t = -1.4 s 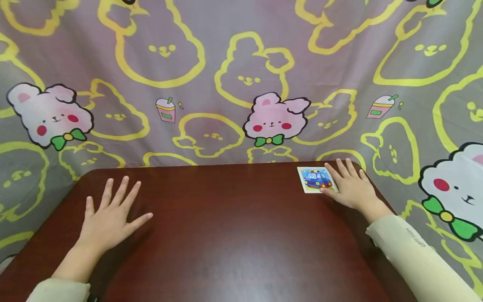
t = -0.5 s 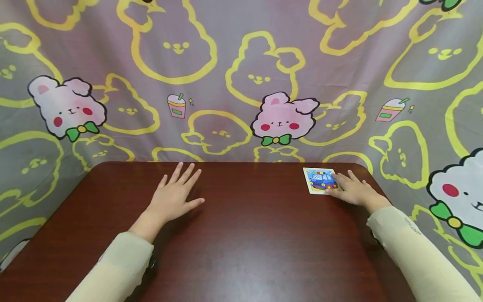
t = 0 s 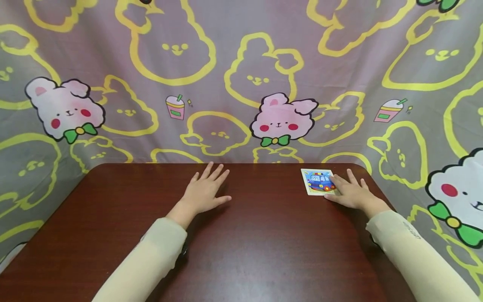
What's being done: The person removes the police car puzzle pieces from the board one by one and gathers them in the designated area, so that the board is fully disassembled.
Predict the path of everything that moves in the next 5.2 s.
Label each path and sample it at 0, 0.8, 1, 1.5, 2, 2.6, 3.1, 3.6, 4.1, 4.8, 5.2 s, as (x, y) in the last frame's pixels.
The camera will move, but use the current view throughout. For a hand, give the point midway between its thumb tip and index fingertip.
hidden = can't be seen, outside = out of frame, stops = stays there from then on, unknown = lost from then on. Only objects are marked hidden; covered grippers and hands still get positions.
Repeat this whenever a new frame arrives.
white police car puzzle board: (319, 182) (305, 190) (301, 193) (285, 200) (274, 204) (261, 208) (252, 214) (246, 221) (240, 233) (239, 237) (238, 238)
blue corner piece with yellow streak: (309, 174) (295, 181) (290, 184) (275, 191) (263, 196) (251, 199) (241, 204) (235, 210) (229, 221) (227, 225) (227, 225)
puzzle piece with police siren lights: (318, 174) (304, 181) (299, 183) (283, 190) (272, 194) (260, 197) (251, 203) (245, 209) (240, 221) (239, 224) (239, 224)
blue corner piece with white clouds: (327, 174) (312, 180) (307, 183) (292, 189) (280, 193) (269, 196) (260, 201) (255, 208) (251, 220) (249, 224) (249, 224)
puzzle piece with blue car hood: (311, 182) (297, 190) (292, 193) (277, 201) (265, 205) (253, 209) (243, 214) (236, 221) (229, 233) (227, 237) (227, 237)
left hand: (229, 184) (262, 186) (265, 188) (268, 198) (260, 208) (247, 212) (236, 217) (230, 224) (223, 236) stops
right hand: (327, 186) (315, 194) (310, 197) (296, 204) (284, 209) (271, 213) (262, 218) (258, 225) (255, 240) (248, 230) (234, 226)

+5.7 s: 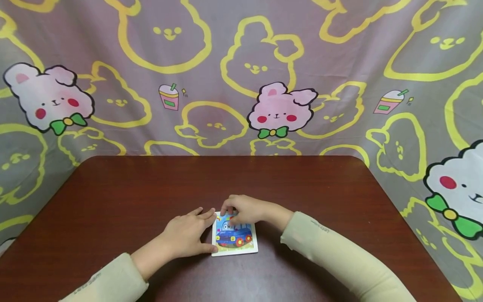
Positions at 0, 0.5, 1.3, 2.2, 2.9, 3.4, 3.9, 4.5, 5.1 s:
blue corner piece with yellow streak: (223, 220) (222, 219) (222, 219) (222, 219) (221, 219) (223, 217) (239, 211) (265, 209) (270, 211)
right hand: (224, 222) (225, 221) (225, 221) (221, 222) (221, 219) (223, 213) (239, 207) (265, 204) (271, 206)

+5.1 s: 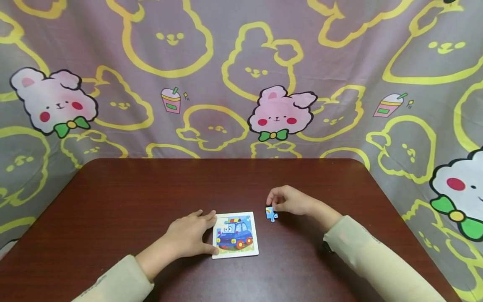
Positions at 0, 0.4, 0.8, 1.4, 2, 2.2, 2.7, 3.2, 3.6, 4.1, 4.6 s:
puzzle piece with police siren lights: (233, 221) (233, 221) (233, 221) (233, 219) (234, 219) (233, 220) (234, 219) (233, 219) (233, 219) (237, 216) (249, 216)
right hand: (271, 209) (269, 206) (239, 216) (228, 227) (228, 227) (228, 227) (227, 226) (232, 221) (230, 219) (235, 216) (246, 214)

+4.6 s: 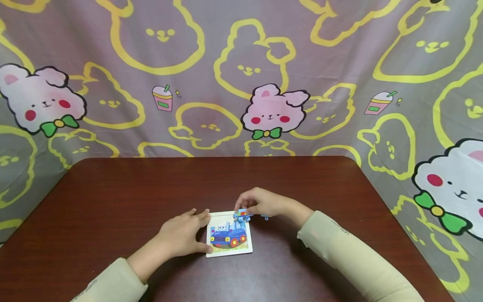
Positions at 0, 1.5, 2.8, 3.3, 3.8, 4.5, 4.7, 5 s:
puzzle piece with police siren lights: (242, 215) (284, 212) hidden hidden hidden hidden hidden hidden
right hand: (239, 213) (281, 209) (236, 221) (235, 227) (235, 226) (234, 220) (234, 217) (236, 214)

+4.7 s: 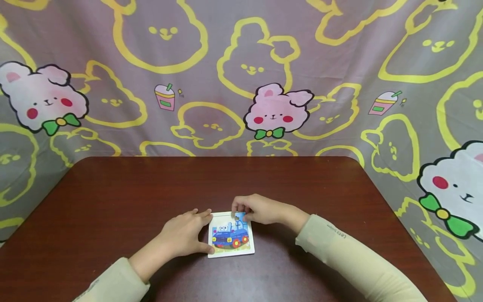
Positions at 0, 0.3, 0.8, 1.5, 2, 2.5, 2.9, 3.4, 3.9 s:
blue corner piece with white clouds: (241, 217) (242, 215) (255, 212) (279, 210) (300, 211) (306, 212) stops
right hand: (236, 217) (238, 214) (251, 211) (277, 208) (296, 209) (303, 209) (304, 209) (299, 207) (264, 205)

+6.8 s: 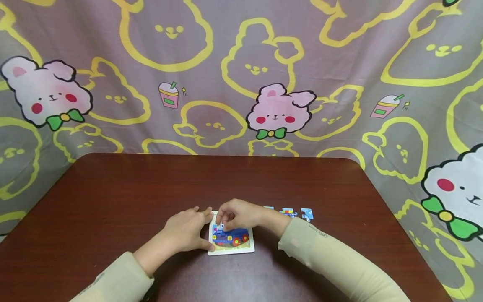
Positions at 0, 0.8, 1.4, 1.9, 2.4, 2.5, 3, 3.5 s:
puzzle piece with blue car hood: (219, 230) (219, 230) (219, 229) (218, 229) (218, 228) (218, 227) (227, 220) (240, 214)
right hand: (220, 229) (220, 229) (219, 228) (219, 227) (219, 225) (220, 224) (228, 217) (240, 212)

